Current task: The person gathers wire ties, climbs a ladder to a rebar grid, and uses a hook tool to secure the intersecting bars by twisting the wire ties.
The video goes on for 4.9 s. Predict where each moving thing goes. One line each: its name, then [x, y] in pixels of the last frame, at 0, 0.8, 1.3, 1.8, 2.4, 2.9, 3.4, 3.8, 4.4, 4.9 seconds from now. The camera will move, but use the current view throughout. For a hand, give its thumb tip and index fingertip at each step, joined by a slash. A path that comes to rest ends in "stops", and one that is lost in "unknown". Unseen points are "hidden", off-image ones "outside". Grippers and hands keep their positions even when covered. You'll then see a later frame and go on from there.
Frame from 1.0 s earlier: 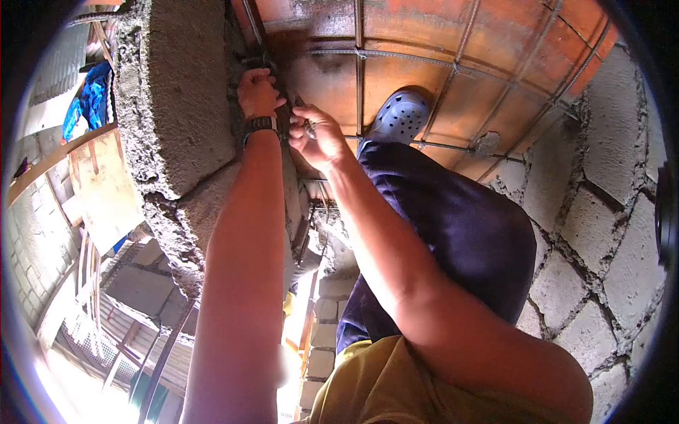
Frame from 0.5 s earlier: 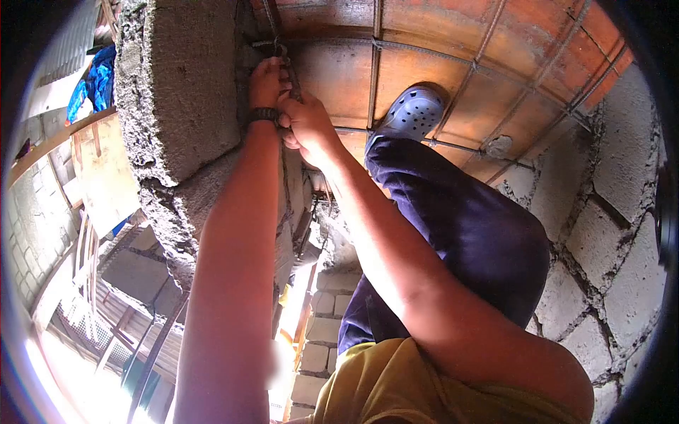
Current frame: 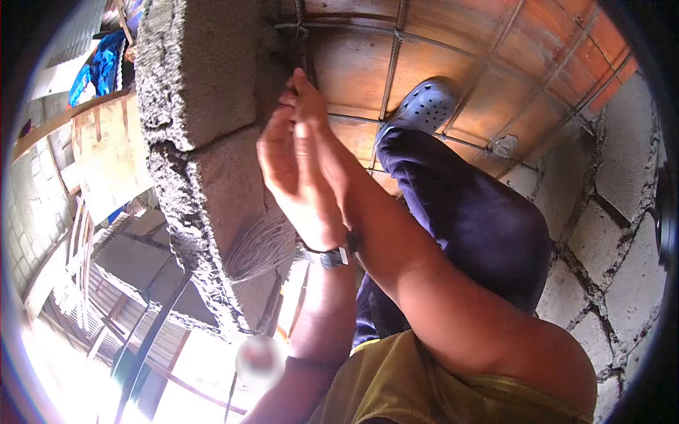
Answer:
metal rebar-tying hook tool: [302, 59] [277, 49] [304, 52] [311, 64] [238, 351] [228, 350] [266, 390] hidden hidden hidden
left hand: [305, 126]/[291, 112] [336, 283]/[330, 269] [350, 272]/[349, 256] [371, 296]/[369, 283] [339, 386]/[337, 379] outside outside outside outside outside
right hand: [301, 70]/[288, 82] [292, 24]/[283, 34] [306, 64]/[312, 75] [307, 78]/[331, 81] [250, 371]/[251, 358] [228, 354]/[226, 349] [533, 371]/[542, 350] [468, 338]/[464, 332] [440, 354]/[438, 359] [430, 364]/[436, 360]

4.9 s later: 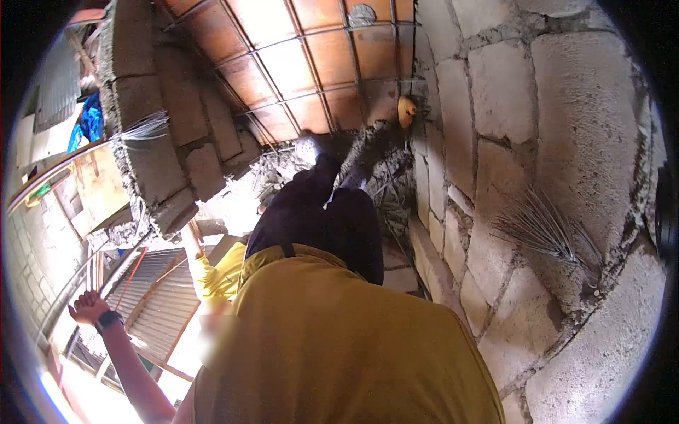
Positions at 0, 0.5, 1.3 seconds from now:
left hand: [67, 303]/[80, 309] [65, 298]/[79, 304] [58, 274]/[60, 265]

